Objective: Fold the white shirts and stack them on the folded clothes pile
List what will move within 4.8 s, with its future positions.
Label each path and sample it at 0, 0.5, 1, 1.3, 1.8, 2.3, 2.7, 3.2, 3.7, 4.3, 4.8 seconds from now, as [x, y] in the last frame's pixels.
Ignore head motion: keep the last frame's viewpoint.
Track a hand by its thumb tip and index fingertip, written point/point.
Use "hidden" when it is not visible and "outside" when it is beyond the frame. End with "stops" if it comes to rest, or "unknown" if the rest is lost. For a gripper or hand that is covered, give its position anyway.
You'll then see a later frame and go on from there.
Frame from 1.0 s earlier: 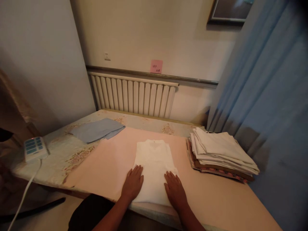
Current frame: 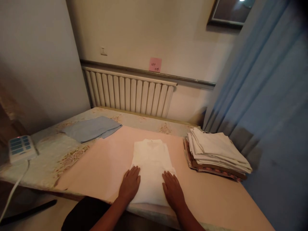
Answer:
left hand: [138, 175]/[140, 168] [158, 180]/[160, 170] [155, 176]/[157, 166] [146, 174]/[148, 164] stops

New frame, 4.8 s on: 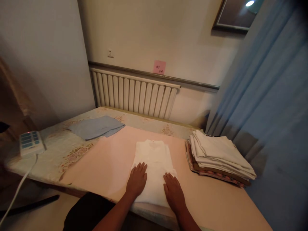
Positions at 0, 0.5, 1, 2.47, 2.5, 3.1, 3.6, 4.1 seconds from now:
right hand: [166, 185]/[163, 176] [166, 185]/[163, 176] [166, 185]/[163, 176] [167, 185]/[164, 176] [167, 185]/[163, 176] [167, 185]/[163, 176] [166, 186]/[163, 177] [167, 206]/[162, 190]

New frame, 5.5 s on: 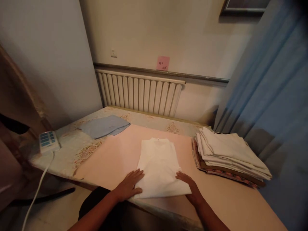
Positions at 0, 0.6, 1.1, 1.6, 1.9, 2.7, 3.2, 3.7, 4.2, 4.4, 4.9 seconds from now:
white shirt: [159, 169] [159, 167] [159, 169] [162, 185] [164, 165] [163, 174] stops
left hand: [141, 191]/[145, 174] [140, 196]/[145, 178] [141, 178]/[147, 169] [139, 193]/[143, 188] [144, 160]/[145, 165] [142, 171]/[141, 166] [168, 174]/[168, 165] [167, 174]/[168, 165] [167, 174]/[168, 165] [164, 172]/[164, 164] [157, 167]/[155, 159]
right hand: [180, 188]/[177, 177] [179, 176]/[177, 173] [179, 180]/[177, 175] [192, 199]/[188, 198] [185, 164]/[184, 170] [187, 179]/[186, 182] [188, 179]/[186, 180] [177, 173]/[174, 166] [171, 172]/[168, 165] [173, 172]/[172, 166] [176, 175]/[175, 167]

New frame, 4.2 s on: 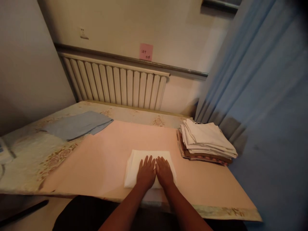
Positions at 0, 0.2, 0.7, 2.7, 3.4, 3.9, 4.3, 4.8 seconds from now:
left hand: [154, 168]/[155, 159] [151, 167]/[152, 158] [144, 163]/[142, 155] [132, 147]/[131, 148] [151, 160]/[151, 152] [145, 164]/[144, 155] [140, 168]/[138, 158] [136, 169]/[135, 161]
right hand: [158, 165]/[156, 159] [160, 165]/[159, 159] [163, 167]/[162, 160] stops

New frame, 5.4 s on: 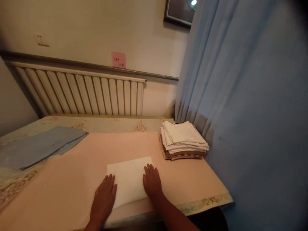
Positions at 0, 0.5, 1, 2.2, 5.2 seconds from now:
white shirt: [129, 180] [129, 180] [129, 180] [129, 180] [183, 132]
left hand: [115, 186]/[114, 177] [115, 186]/[114, 177] [115, 186]/[113, 177] [115, 186]/[114, 177] [170, 129]/[170, 131]
right hand: [144, 175]/[144, 167] [145, 175]/[144, 168] [145, 175]/[144, 168] [145, 175]/[145, 168] [198, 130]/[198, 127]

